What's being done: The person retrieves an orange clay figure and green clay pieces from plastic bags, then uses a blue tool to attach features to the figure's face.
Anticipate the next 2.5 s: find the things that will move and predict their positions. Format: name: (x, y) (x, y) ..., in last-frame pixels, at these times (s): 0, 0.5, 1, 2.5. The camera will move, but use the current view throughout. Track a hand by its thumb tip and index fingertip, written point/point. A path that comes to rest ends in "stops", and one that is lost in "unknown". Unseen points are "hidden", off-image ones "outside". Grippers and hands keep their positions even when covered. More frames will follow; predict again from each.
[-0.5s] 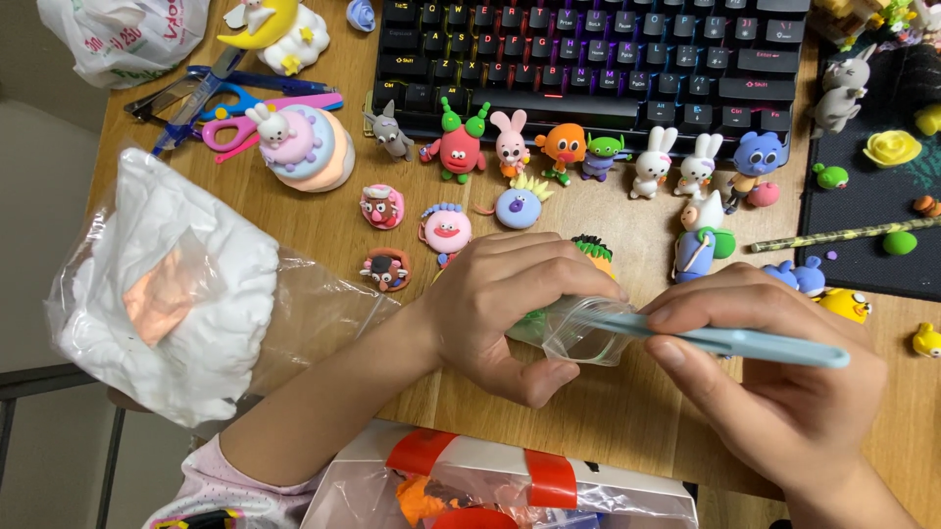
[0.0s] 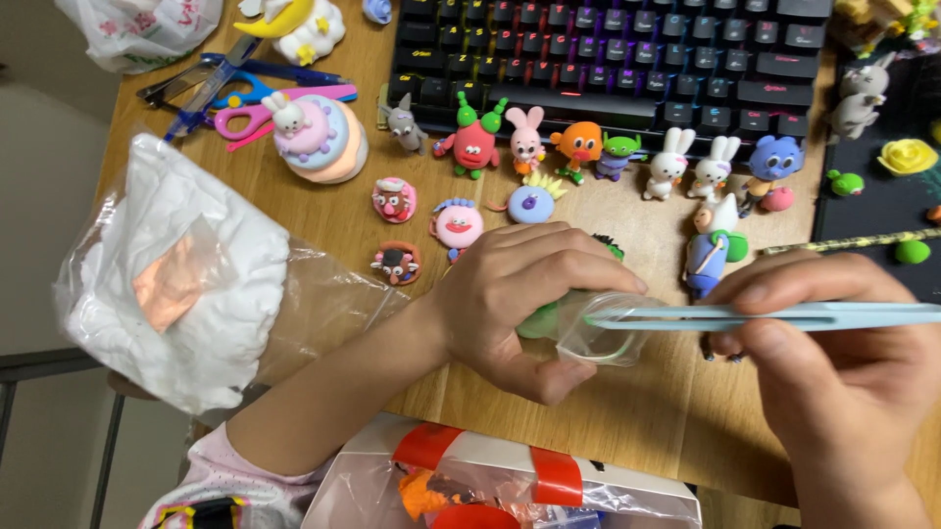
light blue sculpting tool: (772, 316) (774, 312) (880, 326) (920, 332)
small clear bag of green clay: (584, 326) (572, 319) (605, 358) (671, 512)
tiny green clay piece: (591, 319) (605, 322) (679, 343) hidden
left hand: (597, 357)/(632, 290) (594, 351)/(623, 276) (615, 393)/(636, 314) (668, 324)/(668, 320)
right hand: (752, 323)/(750, 305) (785, 328)/(780, 295) (906, 362)/(912, 298) (931, 355)/(937, 308)

